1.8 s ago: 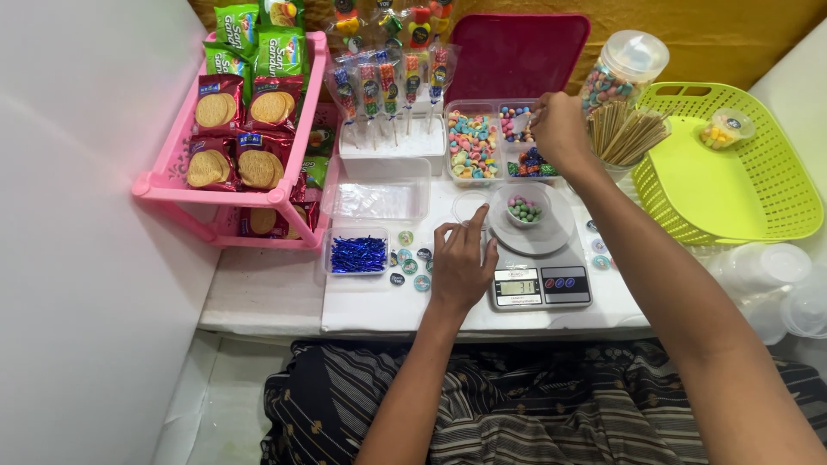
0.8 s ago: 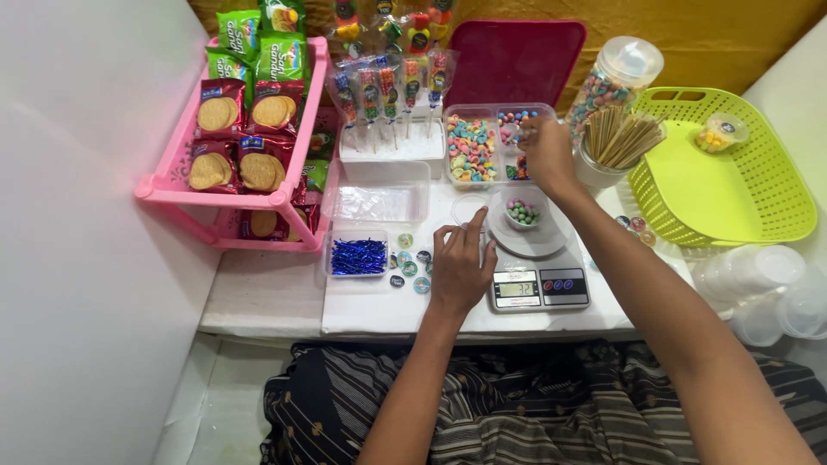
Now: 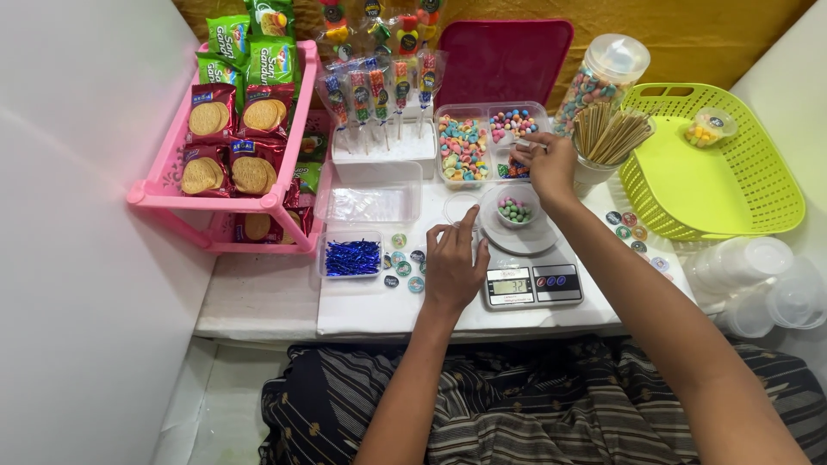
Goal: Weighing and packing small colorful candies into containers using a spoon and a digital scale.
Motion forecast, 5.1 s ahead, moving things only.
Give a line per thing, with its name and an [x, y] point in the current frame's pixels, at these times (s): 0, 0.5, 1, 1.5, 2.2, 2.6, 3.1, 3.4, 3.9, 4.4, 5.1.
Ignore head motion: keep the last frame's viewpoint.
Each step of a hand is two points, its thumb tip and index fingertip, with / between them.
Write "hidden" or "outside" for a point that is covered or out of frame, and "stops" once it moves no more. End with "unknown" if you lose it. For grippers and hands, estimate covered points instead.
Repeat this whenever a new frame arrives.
small white plastic spoon: [522, 142] [519, 140] [548, 183] [548, 200] [545, 200] [537, 146] [534, 137] [531, 133] [512, 128] [516, 121] [518, 124]
right hand: [537, 143]/[527, 136] [551, 148]/[541, 140] [586, 194]/[571, 178] [589, 221]/[578, 204] [576, 225]/[561, 213] [562, 160]/[551, 150] [533, 138]/[525, 138] [549, 134]/[536, 130] [524, 116]/[518, 115] [536, 110]/[526, 107] [533, 116]/[527, 113]

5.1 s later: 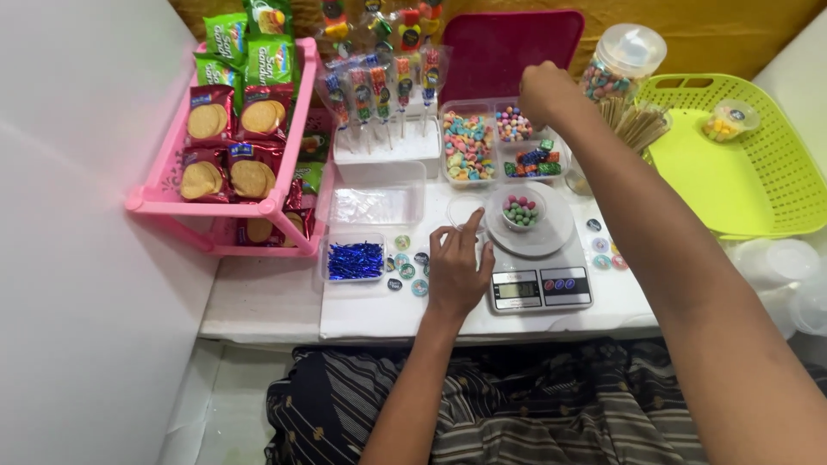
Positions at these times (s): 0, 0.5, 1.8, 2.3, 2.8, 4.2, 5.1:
small white plastic spoon: [520, 121] [522, 123] hidden [522, 106] hidden [544, 105] [530, 126]
right hand: [534, 112]/[529, 108] [518, 89]/[524, 91] [552, 110]/[543, 109] [530, 95]/[526, 99] [553, 99]/[546, 95] [554, 90]/[552, 92] [530, 126]/[535, 126]

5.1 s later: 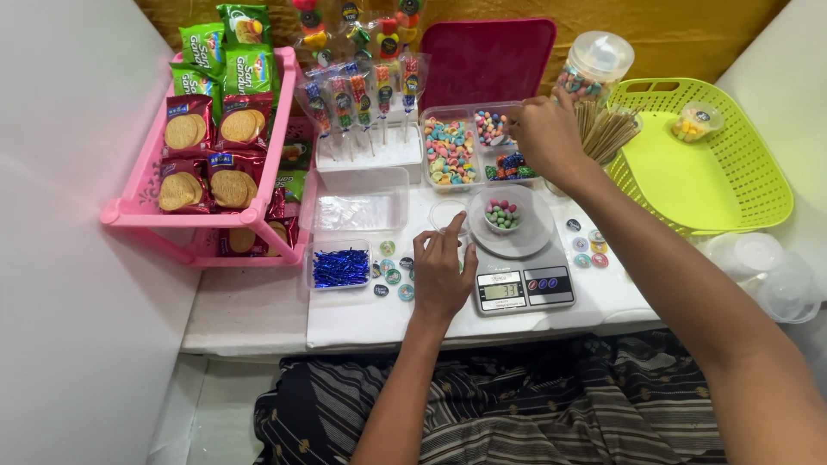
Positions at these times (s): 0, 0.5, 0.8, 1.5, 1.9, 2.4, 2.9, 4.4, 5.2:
small white plastic spoon: [508, 129] [496, 137] [494, 137] [503, 133] [539, 204] [579, 180] [526, 152] hidden [501, 139]
right hand: [507, 129]/[512, 129] [507, 140]/[513, 140] [500, 143]/[505, 141] [511, 149]/[514, 141] [562, 220]/[553, 214] [594, 207]/[581, 200] [528, 153]/[531, 150] [508, 123]/[514, 127] [501, 154]/[504, 146]

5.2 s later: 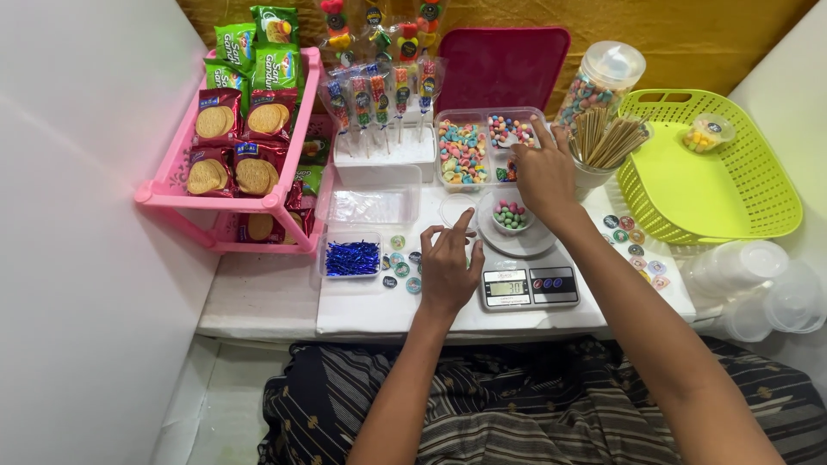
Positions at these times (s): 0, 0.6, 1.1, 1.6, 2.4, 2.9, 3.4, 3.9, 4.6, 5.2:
small white plastic spoon: [513, 142] [519, 148] [531, 198] [534, 209] [520, 141] [530, 143] stops
small clear cup of green and pink candies: [510, 214] [510, 214] [510, 214] [510, 214] [510, 214] [513, 222] [500, 248] [497, 253] [502, 255] [527, 222]
small round clear lid: [456, 212] [456, 212] [456, 212] [456, 212] [481, 205] [500, 212] [501, 238] [496, 243] [502, 245] [527, 216]
left hand: [478, 240]/[472, 209] [477, 240]/[471, 210] [478, 240]/[473, 210] [479, 240]/[473, 211] [494, 253]/[495, 217] [506, 270]/[517, 223] [502, 257]/[494, 223] [507, 262]/[488, 236] [503, 263]/[496, 239] [506, 258]/[492, 223]
right hand: [513, 158]/[516, 150] [531, 169]/[529, 154] [559, 224]/[545, 214] [574, 222]/[549, 219] [536, 154]/[532, 121] [507, 248]/[511, 198] [492, 276]/[498, 226] [494, 259]/[498, 235] [498, 267]/[495, 239] [514, 242]/[540, 227]

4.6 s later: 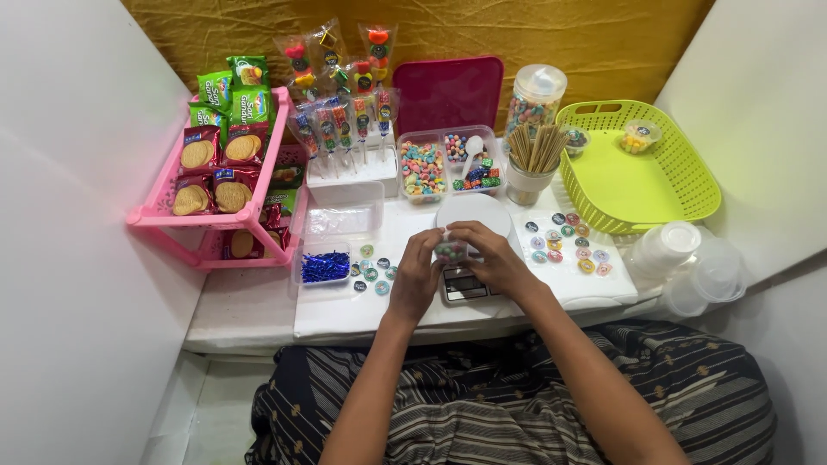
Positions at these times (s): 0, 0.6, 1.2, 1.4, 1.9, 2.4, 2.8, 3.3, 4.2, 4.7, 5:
small clear cup of green and pink candies: [451, 249] [475, 221] stops
small round clear lid: [451, 242] [475, 216] stops
left hand: [453, 256]/[444, 235] [457, 253]/[442, 222] [393, 240]/[398, 230] [407, 266]/[408, 254] [404, 285]/[411, 272] [416, 286]/[420, 276] [417, 282]/[420, 277] [398, 276]/[410, 262] [392, 281]/[392, 272] [388, 268]/[389, 266] [382, 263]/[383, 264]
right hand: [452, 263]/[445, 237] [468, 241]/[487, 225] [538, 220]/[523, 214] [455, 264]/[452, 253] [424, 321]/[422, 305] [423, 314]/[422, 308] [434, 314]/[431, 313] [436, 303]/[437, 292] stops

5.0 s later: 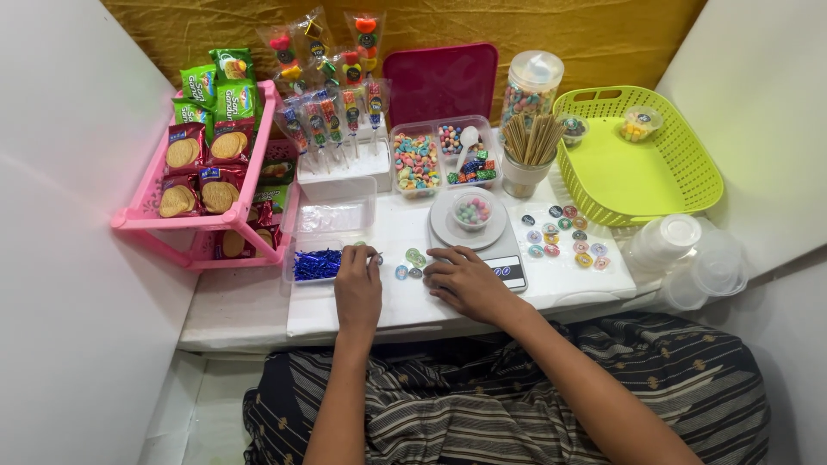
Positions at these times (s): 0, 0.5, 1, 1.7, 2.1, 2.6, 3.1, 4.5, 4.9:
round teal sticker: [379, 260] [407, 254] [432, 262] [490, 203] [477, 209] [473, 212] [468, 217] stops
left hand: [375, 257]/[376, 257] [404, 256]/[407, 253] [429, 266]/[432, 266] [437, 272]/[442, 260] [439, 271]/[442, 264] [452, 276]/[459, 244] [471, 285]/[471, 240] stops
right hand: [429, 292]/[435, 290] [434, 286]/[431, 280] [438, 270]/[435, 261] [496, 208]/[492, 202] [486, 211]/[479, 207] [483, 212]/[475, 210] [476, 216]/[469, 211] [478, 220]/[469, 220] [473, 229]/[469, 223]

